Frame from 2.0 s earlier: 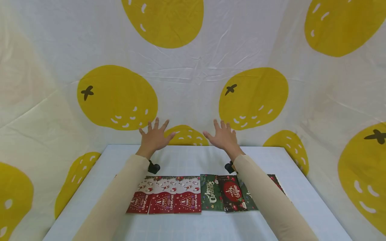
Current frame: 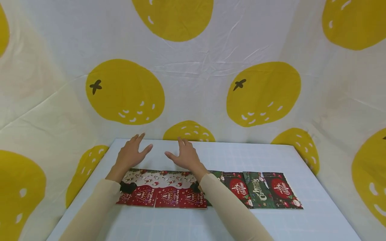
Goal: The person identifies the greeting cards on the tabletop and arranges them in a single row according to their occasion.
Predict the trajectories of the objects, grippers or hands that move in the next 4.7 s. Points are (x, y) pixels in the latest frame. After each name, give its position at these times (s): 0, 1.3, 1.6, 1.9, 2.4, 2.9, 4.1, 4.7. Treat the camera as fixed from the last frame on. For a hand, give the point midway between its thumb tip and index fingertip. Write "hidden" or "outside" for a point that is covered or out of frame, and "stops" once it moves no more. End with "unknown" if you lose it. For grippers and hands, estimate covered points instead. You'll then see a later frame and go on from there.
red and white Christmas card: (124, 188) (124, 188) (124, 188) (124, 188) (124, 188) (122, 184) stops
left hand: (145, 141) (126, 161) (124, 165) (122, 170) (121, 171) (120, 172) (112, 171) (111, 171)
right hand: (171, 145) (144, 166) (140, 168) (138, 170) (135, 173) (134, 176) stops

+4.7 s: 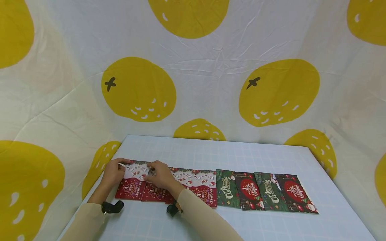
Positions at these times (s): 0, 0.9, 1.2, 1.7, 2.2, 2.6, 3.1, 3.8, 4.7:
red and white Christmas card: (133, 181) (136, 179) (138, 178) (144, 171) (148, 165) (150, 164) (148, 161) (148, 161) (150, 158)
left hand: (124, 167) (126, 166) (129, 165) (131, 167) (134, 172) (134, 171) (132, 170) (133, 170) (135, 165)
right hand: (143, 173) (145, 167) (147, 165) (153, 159) (158, 154) (159, 154) (156, 159) (151, 172) (154, 168)

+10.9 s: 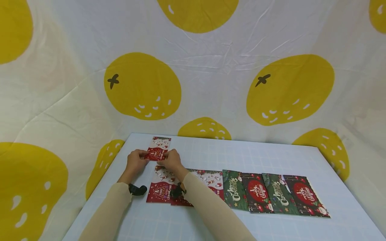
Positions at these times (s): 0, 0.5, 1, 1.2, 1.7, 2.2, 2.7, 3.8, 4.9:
left hand: (146, 157) (146, 158) (152, 165) (154, 168) (155, 170) (154, 169) stops
right hand: (160, 159) (162, 161) (166, 166) (168, 167) (170, 169) (171, 170) (171, 171) (169, 171) (173, 166)

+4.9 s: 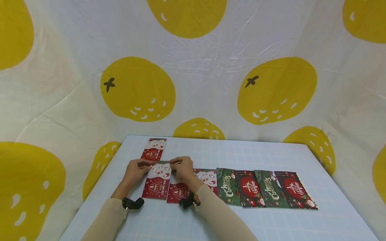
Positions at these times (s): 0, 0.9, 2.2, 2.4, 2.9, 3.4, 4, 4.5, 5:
red and white Christmas card: (158, 180) (163, 172) (162, 165) (162, 165) (163, 165) (165, 159) (167, 152) (169, 149) (171, 150)
left hand: (149, 166) (151, 170) (150, 168) (150, 168) (150, 167) (152, 162) (155, 153) (158, 151) (159, 152)
right hand: (168, 165) (175, 158) (171, 166) (171, 169) (171, 170) (173, 164) (174, 157) stops

